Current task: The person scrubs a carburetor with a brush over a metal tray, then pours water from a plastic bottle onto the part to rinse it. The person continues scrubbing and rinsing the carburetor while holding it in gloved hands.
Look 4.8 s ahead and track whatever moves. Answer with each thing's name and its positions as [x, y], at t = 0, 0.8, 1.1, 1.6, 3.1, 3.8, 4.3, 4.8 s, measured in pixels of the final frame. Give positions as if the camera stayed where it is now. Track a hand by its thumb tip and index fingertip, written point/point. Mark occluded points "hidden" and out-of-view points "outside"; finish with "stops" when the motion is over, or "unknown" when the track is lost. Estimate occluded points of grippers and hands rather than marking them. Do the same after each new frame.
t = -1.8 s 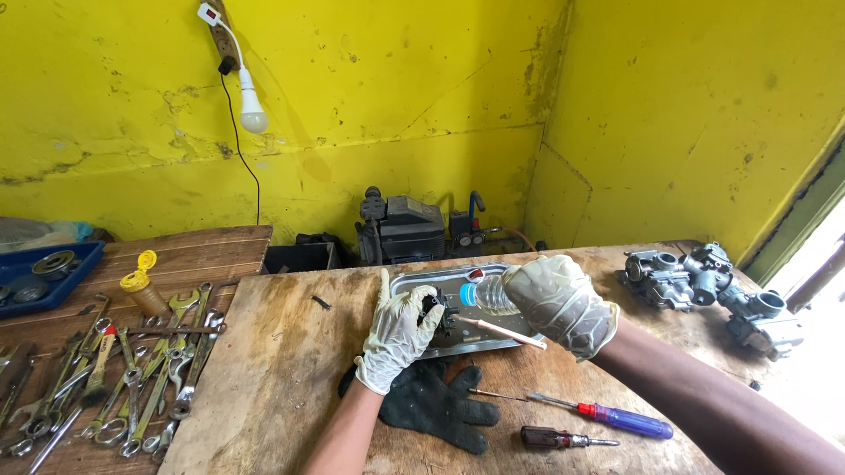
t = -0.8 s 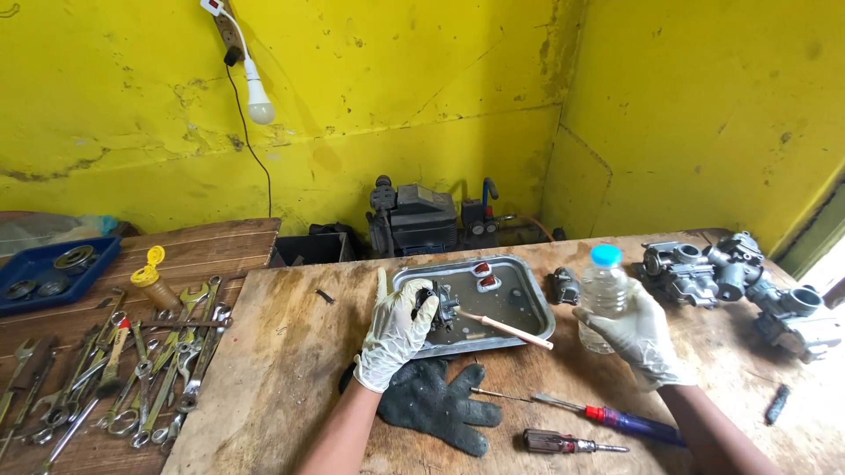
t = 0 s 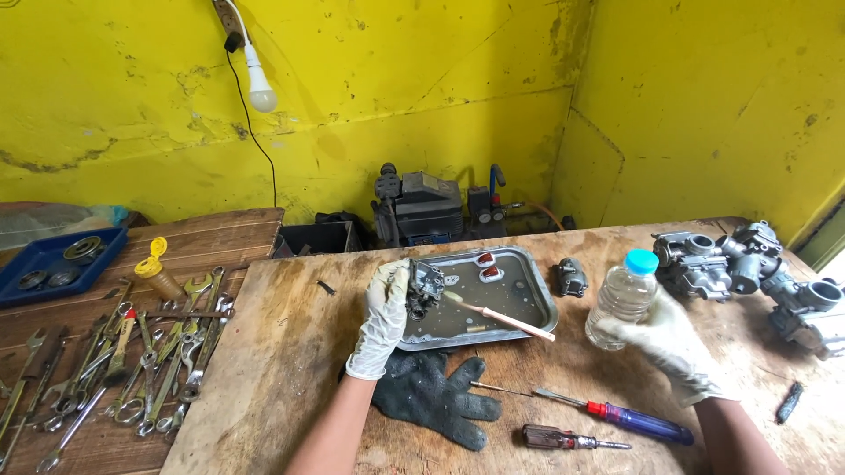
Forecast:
small dark metal carburetor body: [422, 288] [413, 272] [413, 273] [414, 278] stops
clear plastic bottle with blue cap: [623, 301] [587, 310] [546, 339] [437, 406] [438, 401] [445, 403] [450, 397] [455, 393]
left hand: [400, 270]/[406, 263] [385, 279]/[382, 258] [385, 283]/[382, 260] [386, 263]/[394, 266] [395, 265]/[402, 261] [394, 263]/[399, 259] [393, 263]/[399, 259] [395, 270]/[394, 261]
right hand: [599, 324]/[615, 280] [576, 339]/[588, 295] [533, 364]/[530, 341] [448, 433]/[431, 429] [463, 406]/[435, 392] [452, 403]/[439, 395] [449, 396]/[444, 392] [454, 389]/[455, 386]

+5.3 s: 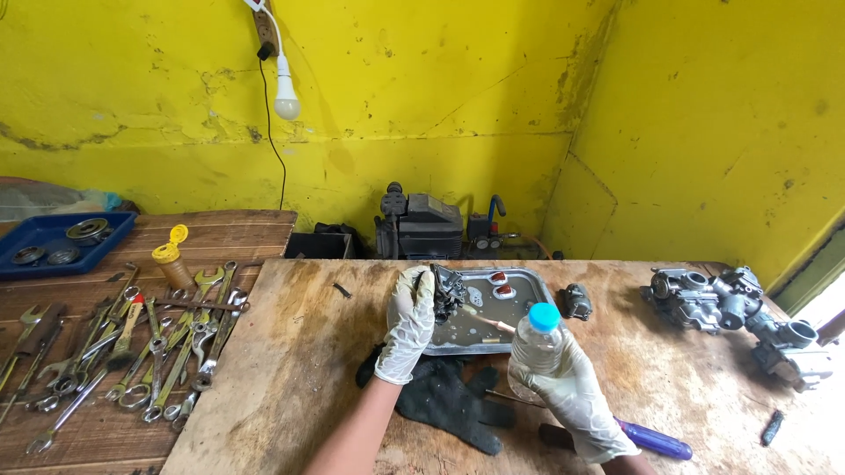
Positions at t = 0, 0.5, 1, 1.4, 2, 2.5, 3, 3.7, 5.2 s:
small dark metal carburetor body: [445, 290] [437, 288] [430, 288] [429, 289] [431, 292] [430, 293] [428, 293] [430, 297] [436, 298]
clear plastic bottle with blue cap: [535, 354] [540, 354] [543, 365] [616, 329] [641, 322] [564, 309] [560, 306] [599, 318] [552, 262]
left hand: [425, 275]/[428, 272] [412, 270]/[419, 276] [396, 288]/[405, 269] [415, 310]/[403, 271] [418, 310]/[405, 271] [425, 305]/[404, 271] [424, 307]/[404, 271] [422, 312]/[405, 274] [440, 303]/[413, 275]
right hand: [514, 374]/[534, 330] [561, 328]/[551, 324] [533, 378]/[551, 342] [600, 356]/[609, 332] [641, 351]/[622, 331] [569, 354]/[579, 310] [586, 343]/[590, 315] [648, 341]/[619, 325] [537, 229]/[578, 225]

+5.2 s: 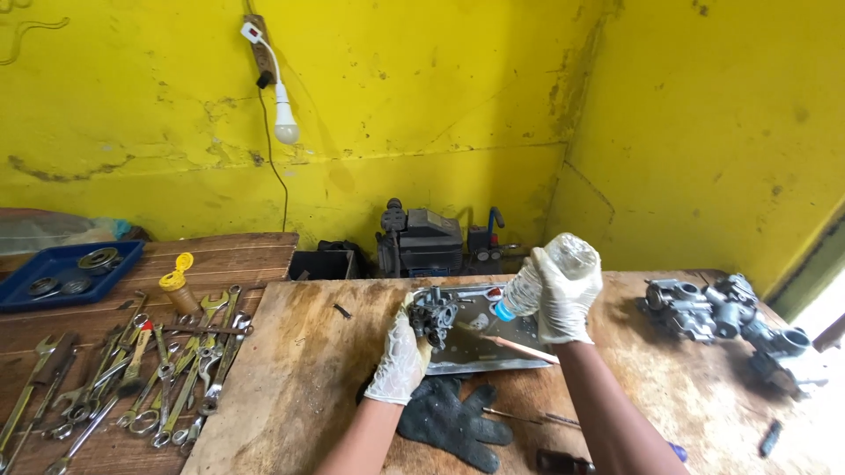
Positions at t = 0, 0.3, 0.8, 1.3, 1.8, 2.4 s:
clear plastic bottle with blue cap: [541, 280] [551, 264] [543, 257] [546, 258] [553, 255] [554, 254]
left hand: [437, 321]/[410, 293] [439, 316]/[418, 300] [400, 307]/[425, 301] [390, 307]/[426, 303] [406, 300]/[441, 304] [408, 303]/[444, 306]
right hand: [525, 247]/[565, 243] [545, 228]/[575, 220] [522, 225]/[564, 214] [525, 224]/[568, 212] [539, 220]/[582, 211] [532, 223]/[576, 213]

